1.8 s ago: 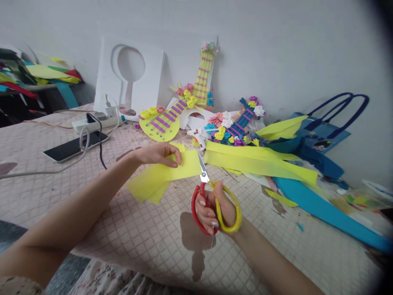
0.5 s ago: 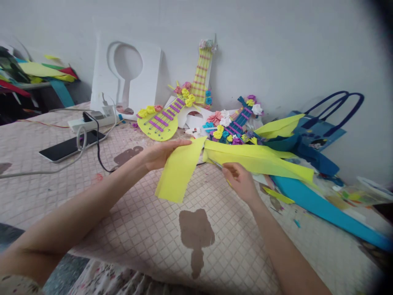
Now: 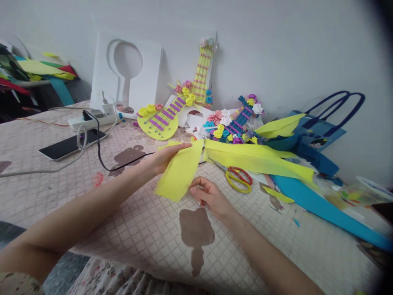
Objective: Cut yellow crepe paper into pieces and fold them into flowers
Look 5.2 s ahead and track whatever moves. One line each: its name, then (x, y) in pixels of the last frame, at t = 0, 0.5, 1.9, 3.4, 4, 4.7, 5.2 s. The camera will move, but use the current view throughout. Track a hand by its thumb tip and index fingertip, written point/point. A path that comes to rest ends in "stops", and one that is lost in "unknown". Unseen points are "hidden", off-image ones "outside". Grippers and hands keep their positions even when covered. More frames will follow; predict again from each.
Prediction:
yellow crepe paper strip: (182, 169) (187, 174) (199, 168) (191, 166) (194, 180) (194, 184) (191, 186)
yellow crepe paper strip: (175, 184) (175, 184) (175, 184) (175, 184) (175, 184) (179, 203) (176, 205)
left hand: (190, 146)/(195, 152) (185, 149)/(187, 146) (191, 158)/(193, 155) (187, 151)/(186, 150) (194, 158)/(191, 145) (194, 156)/(193, 154) (191, 157)/(190, 155)
right hand: (190, 190)/(192, 189) (194, 186)/(193, 179) (210, 175)/(209, 174) (208, 184)/(206, 185) (200, 183)/(195, 179) (195, 191)/(192, 186) (194, 196)/(188, 189)

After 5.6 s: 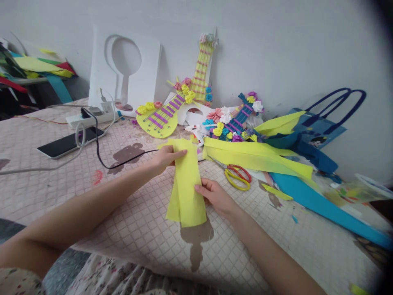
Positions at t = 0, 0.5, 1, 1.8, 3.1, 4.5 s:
yellow crepe paper strip: (190, 183) (189, 179) (185, 172) (196, 171) (198, 181) (210, 171)
left hand: (189, 152)/(188, 152) (180, 146)/(178, 153) (178, 138)/(182, 143) (191, 156)/(199, 157) (200, 167)/(205, 167) (202, 180)/(196, 179)
right hand: (194, 187)/(191, 187) (198, 183)/(197, 168) (200, 187)/(190, 183) (202, 176)/(204, 180) (202, 177)/(201, 172) (220, 165)/(221, 163)

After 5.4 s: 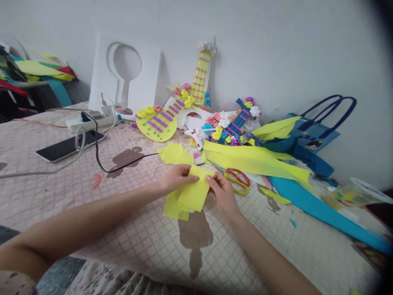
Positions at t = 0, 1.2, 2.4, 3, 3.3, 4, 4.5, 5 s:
left hand: (202, 179)/(201, 176) (199, 173)/(194, 177) (199, 175)/(192, 177) stops

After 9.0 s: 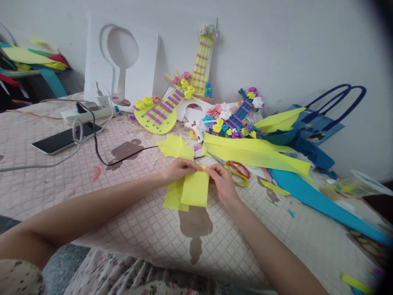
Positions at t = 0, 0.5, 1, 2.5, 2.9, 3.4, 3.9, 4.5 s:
yellow crepe paper strip: (196, 188) (194, 179) (190, 167) (189, 157) (189, 158) (187, 156) (191, 158) (192, 158)
left hand: (198, 172)/(202, 171) (194, 164)/(199, 164) (188, 155)/(192, 153) (183, 146)/(185, 143) (182, 146)/(185, 142) (185, 146)/(188, 141) stops
right hand: (207, 168)/(208, 174) (214, 164)/(209, 164) (202, 175)/(193, 176) (197, 180)/(185, 177) (197, 178)/(189, 182) (200, 169)/(202, 166) (200, 170)/(199, 178) (193, 175)/(193, 178)

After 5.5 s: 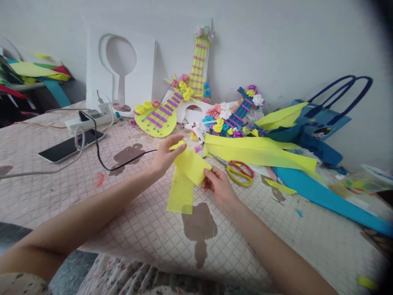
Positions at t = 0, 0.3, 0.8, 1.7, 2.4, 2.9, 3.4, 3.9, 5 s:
red and yellow handled scissors: (235, 170) (235, 170) (235, 170) (235, 170) (234, 168) (215, 171) (218, 170) (214, 181) (205, 191)
yellow crepe paper strip: (193, 166) (184, 189) (182, 180) (184, 180) (183, 173) (186, 183) (189, 183) (177, 158) (174, 151)
left hand: (186, 146)/(185, 139) (198, 176)/(195, 179) (196, 171)/(190, 174) (192, 177)/(188, 177) (189, 171)/(187, 172) (194, 181)/(193, 182) (194, 180)/(195, 176) (180, 156)/(179, 152) (175, 147)/(174, 144)
right hand: (203, 170)/(205, 175) (196, 183)/(198, 186) (200, 175)/(204, 183) (202, 175)/(204, 182) (237, 172)/(244, 172) (206, 180)/(211, 175) (205, 177)/(211, 175) (225, 174)/(199, 182) (218, 176)/(190, 197)

